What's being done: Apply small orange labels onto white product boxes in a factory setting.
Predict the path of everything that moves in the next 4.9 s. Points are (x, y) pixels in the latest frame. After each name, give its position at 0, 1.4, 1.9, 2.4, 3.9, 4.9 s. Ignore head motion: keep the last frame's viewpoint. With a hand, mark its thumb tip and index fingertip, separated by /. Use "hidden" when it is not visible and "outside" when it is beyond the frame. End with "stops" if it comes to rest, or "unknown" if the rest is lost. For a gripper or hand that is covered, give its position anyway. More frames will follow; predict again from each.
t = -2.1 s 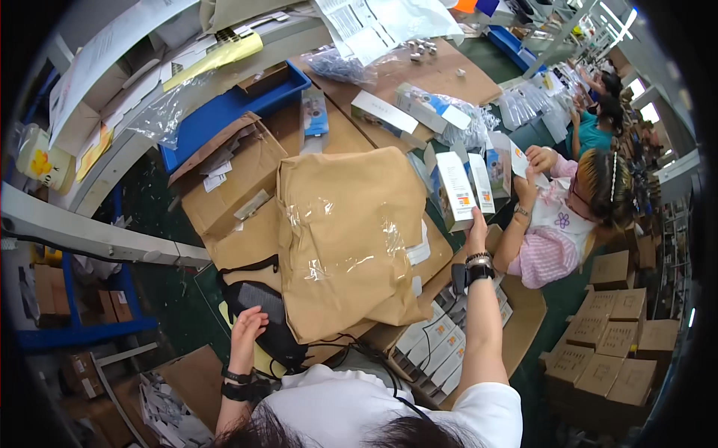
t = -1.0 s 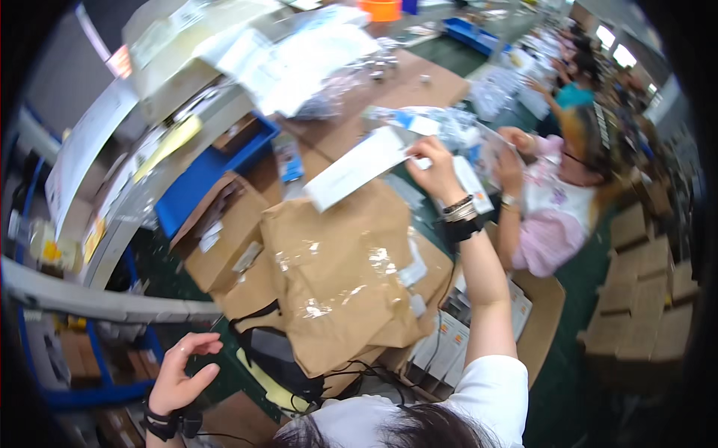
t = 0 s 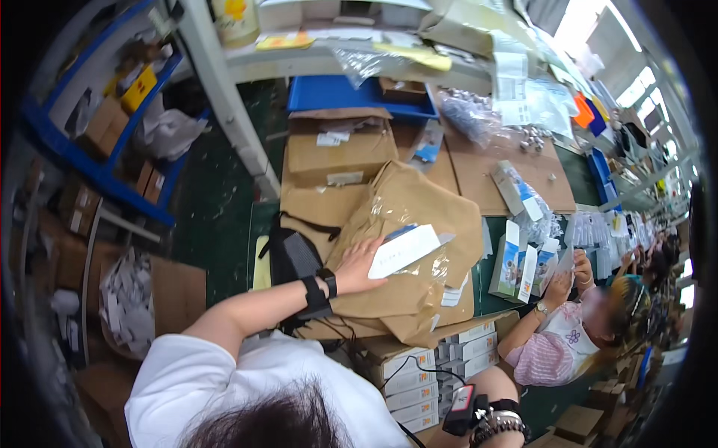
white and blue product box: (404, 250) (404, 242) (376, 239) (391, 267) (376, 251) hidden
sheet of orange labels: (567, 246) (567, 246) (567, 246) (567, 246) (455, 242) (381, 269)
left hand: (382, 279)/(377, 234) (377, 275)/(380, 232) (331, 250)/(359, 254) (355, 277)/(372, 283) (349, 274)/(336, 236) (384, 289)/(393, 255)

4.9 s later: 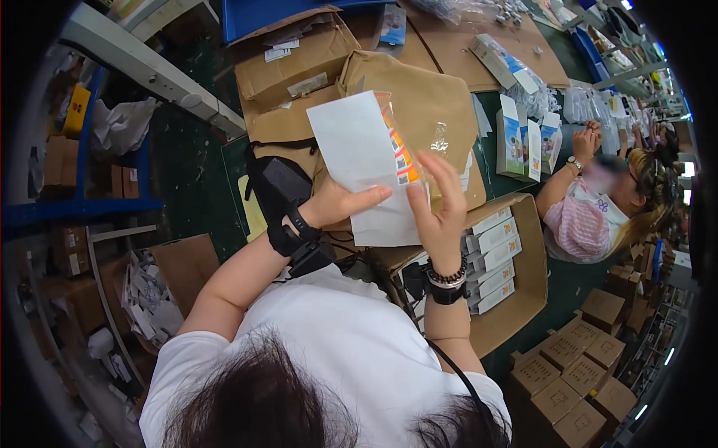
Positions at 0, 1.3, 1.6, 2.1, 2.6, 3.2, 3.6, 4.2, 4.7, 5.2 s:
white and blue product box: hidden (364, 138) (364, 138) (364, 138) (342, 125) (364, 121) (366, 123) (360, 129) stops
sheet of orange labels: (368, 166) (396, 149) (411, 173) (412, 149) stops
small orange label: hidden (417, 190) (439, 196) (420, 183) (419, 184) (377, 182) (368, 178) (363, 175) stops
left hand: (384, 191)/(385, 149) (383, 199)/(399, 160) (398, 192)/(406, 171) (362, 153)/(343, 145) (338, 138)/(323, 129) (351, 132)/(332, 107) (351, 134)/(331, 107) (345, 138)/(324, 108) stops
right hand: (423, 184)/(433, 158) (416, 201)/(425, 198) (436, 207)/(438, 201) (441, 188)/(429, 182) (431, 186)/(428, 181) (387, 182)/(396, 176) (381, 178)/(413, 169) (375, 177)/(410, 177) stops

